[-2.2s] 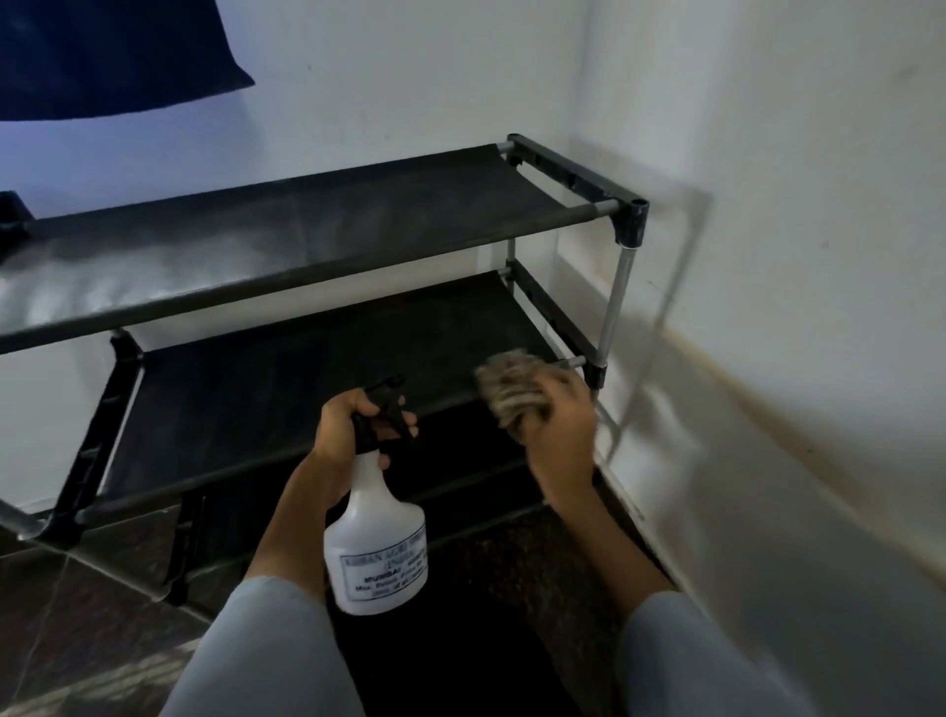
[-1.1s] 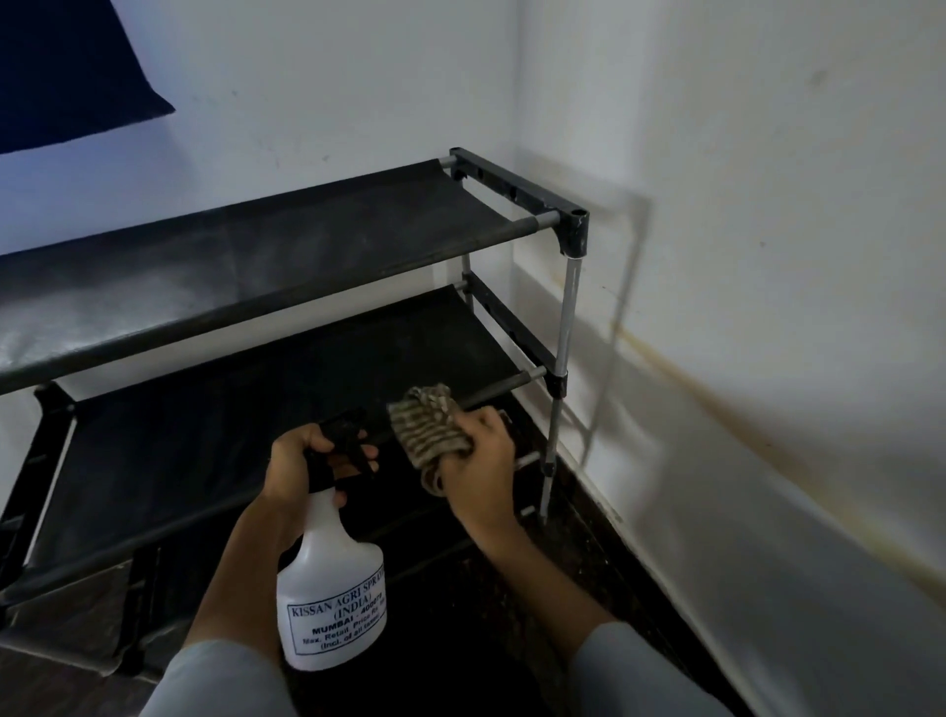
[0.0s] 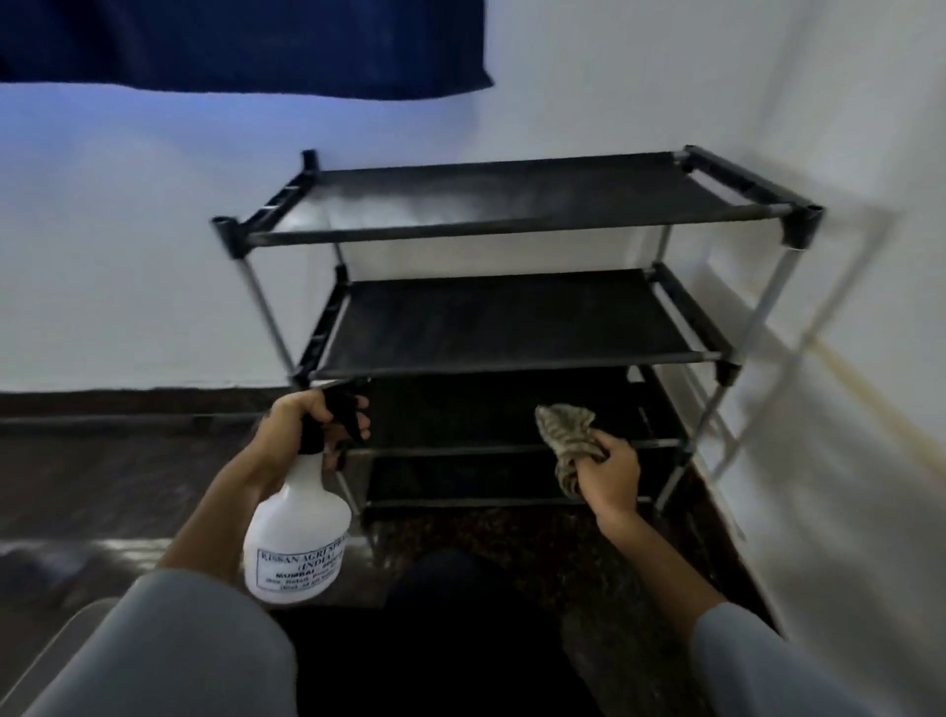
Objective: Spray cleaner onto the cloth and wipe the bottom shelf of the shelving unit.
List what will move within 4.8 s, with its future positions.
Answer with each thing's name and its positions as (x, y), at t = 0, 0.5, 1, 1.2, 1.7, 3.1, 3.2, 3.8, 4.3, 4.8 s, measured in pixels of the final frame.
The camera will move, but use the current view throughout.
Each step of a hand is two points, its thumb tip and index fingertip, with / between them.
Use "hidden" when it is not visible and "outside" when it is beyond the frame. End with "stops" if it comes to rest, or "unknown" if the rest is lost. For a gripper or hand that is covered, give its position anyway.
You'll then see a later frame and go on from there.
white spray bottle with black trigger: (300, 513) (307, 554) (323, 529) (305, 531) (291, 530) (301, 528) (303, 528) (308, 532) (355, 576) (391, 601)
beige striped cloth: (569, 441) (370, 461) (400, 464) (363, 471) (361, 473) (465, 466) (462, 467) (480, 470) (494, 468) (478, 476)
left hand: (336, 421)/(372, 411) (316, 488)/(338, 457) (325, 468)/(341, 440) (323, 467)/(342, 442) (319, 465)/(344, 444) (322, 468)/(346, 451) (323, 467)/(346, 450) (324, 467)/(343, 454) (373, 496)/(393, 496) (440, 513)/(436, 527)
right hand: (576, 449)/(578, 435) (376, 460)/(362, 444) (399, 476)/(393, 480) (355, 468)/(354, 471) (350, 468)/(345, 466) (454, 469)/(457, 476) (459, 469)/(454, 473) (477, 473)/(460, 477) (504, 441)/(477, 454) (492, 437)/(457, 464)

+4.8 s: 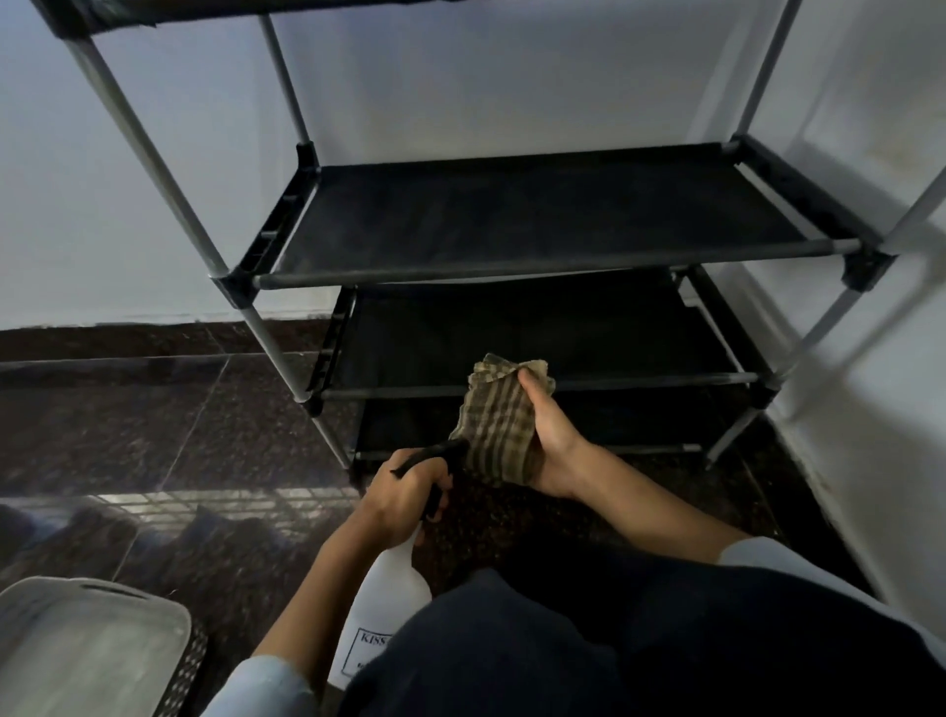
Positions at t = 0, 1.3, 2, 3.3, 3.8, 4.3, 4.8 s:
white spray bottle with black trigger: (387, 591) (322, 499) (295, 496) (428, 481) (430, 476) (478, 473) (505, 474)
beige striped cloth: (500, 420) (474, 405) (363, 414) (570, 412) (556, 430) (544, 420) (588, 418)
left hand: (452, 470)/(447, 489) (334, 405)/(350, 371) (316, 401)/(343, 391) (429, 396)/(452, 386) (430, 395)/(453, 381) (486, 386)/(509, 381) (515, 393)/(546, 390)
right hand: (519, 368)/(471, 405) (466, 421)/(449, 390) (371, 422)/(363, 421) (549, 414)/(544, 413) (546, 438)/(535, 439) (542, 417)/(534, 420) (587, 411)/(579, 412)

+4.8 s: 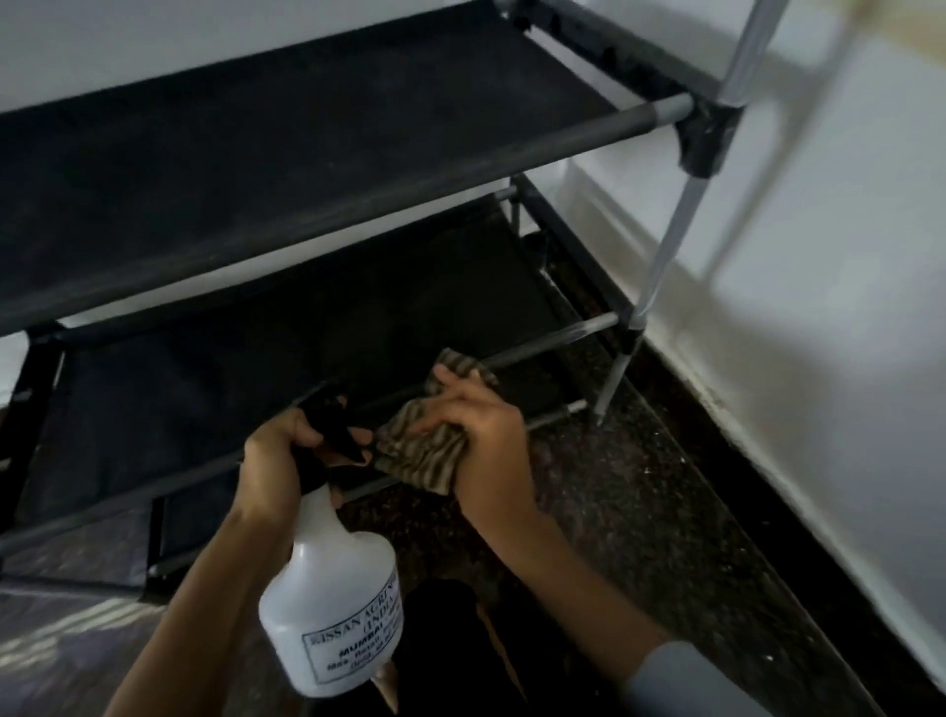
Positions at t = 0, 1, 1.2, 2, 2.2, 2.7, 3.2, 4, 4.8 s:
white spray bottle with black trigger: (327, 563) (375, 542) (376, 535) (378, 538) (377, 541) (277, 618) outside outside outside
beige striped cloth: (430, 430) (504, 416) (565, 358) (547, 379) (594, 348) (464, 509) (266, 605) (269, 592) (225, 559)
left hand: (313, 436)/(361, 412) (360, 429)/(398, 391) (359, 428)/(399, 393) (363, 428)/(400, 389) (353, 427)/(395, 390) (242, 537)/(270, 472) (176, 697)/(212, 636) (202, 708)/(235, 698) (109, 593)/(70, 537)
right hand: (427, 422)/(415, 427) (507, 403)/(506, 397) (558, 356)/(569, 346) (552, 391)/(542, 364) (586, 341)/(602, 324) (451, 524)/(452, 494) (271, 510)/(233, 568) (289, 501)/(243, 556) (253, 607)/(216, 576)

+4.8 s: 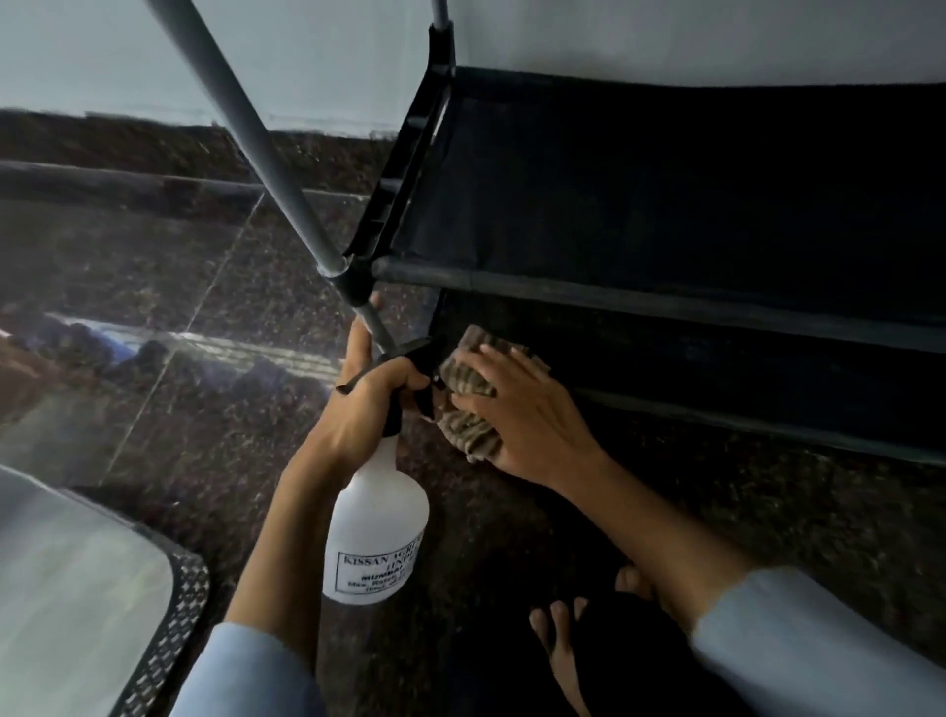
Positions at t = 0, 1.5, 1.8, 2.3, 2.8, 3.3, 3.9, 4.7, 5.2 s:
white spray bottle with black trigger: (378, 500) (399, 523) (403, 499) (471, 544) (526, 555) (545, 554) (585, 571) (616, 566) (608, 557)
beige striped cloth: (476, 393) (484, 391) (681, 423) (557, 404) (787, 438) (872, 459) (873, 459) outside outside
left hand: (423, 371)/(412, 294) (441, 390)/(408, 336) (425, 362)/(410, 337) (497, 412)/(487, 388) (571, 427)/(592, 418) (596, 429)/(609, 426) (677, 465)/(650, 431) (702, 479)/(671, 389) (672, 442)/(687, 401)
right hand: (483, 454)/(463, 404) (470, 434)/(457, 406) (708, 466)/(666, 451) (564, 435)/(532, 422) (803, 478)/(771, 448) (915, 506)/(847, 429) (909, 512)/(855, 450) (938, 502)/outside outside

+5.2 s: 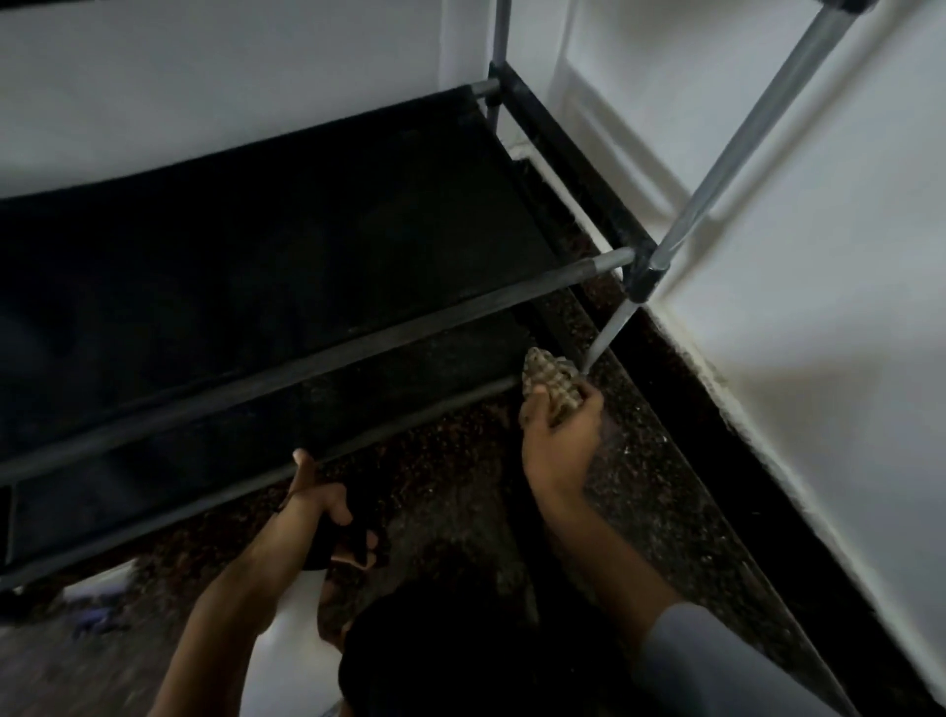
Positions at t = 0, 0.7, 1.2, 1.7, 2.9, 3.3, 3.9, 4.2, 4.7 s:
white spray bottle with black trigger: (290, 650) (293, 644) (289, 649) (285, 655) outside outside outside outside outside
beige striped cloth: (553, 384) (418, 441) (463, 407) (539, 379) (166, 452) (255, 406) (53, 518) (32, 506) (146, 482)
left hand: (317, 495)/(325, 444) (327, 523)/(310, 441) unknown
right hand: (539, 390)/(569, 381) (412, 450)/(422, 426) (452, 414)/(472, 381) (540, 385)/(551, 370) (183, 456)/(174, 431) (268, 413)/(260, 392) (78, 525)/(46, 510) (44, 513)/(26, 499) (174, 496)/(145, 483)

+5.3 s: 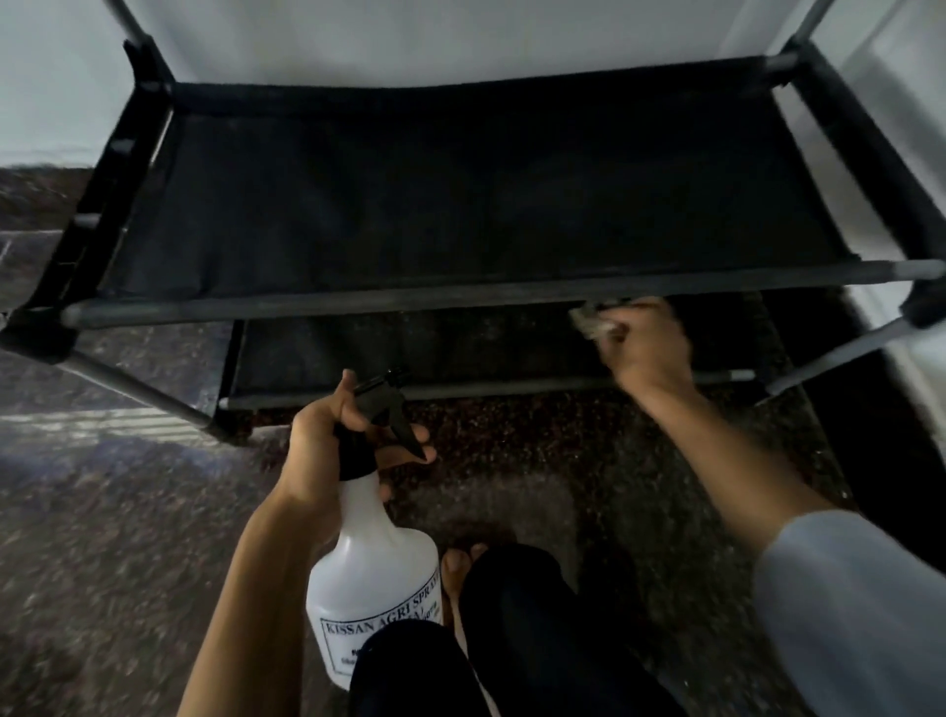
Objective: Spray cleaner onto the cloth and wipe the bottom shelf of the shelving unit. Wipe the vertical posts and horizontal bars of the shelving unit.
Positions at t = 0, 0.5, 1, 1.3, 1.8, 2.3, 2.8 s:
white spray bottle with black trigger: (371, 559) (423, 539) (417, 605) hidden hidden hidden hidden
beige striped cloth: (596, 321) (680, 325) (712, 412) (928, 420) hidden hidden hidden
left hand: (370, 429)/(387, 399) (447, 419)/(436, 350) (473, 493)/(480, 372) unknown
right hand: (605, 329)/(603, 315) (699, 340)/(682, 328) (717, 394)/(704, 381) outside/(906, 313) unknown

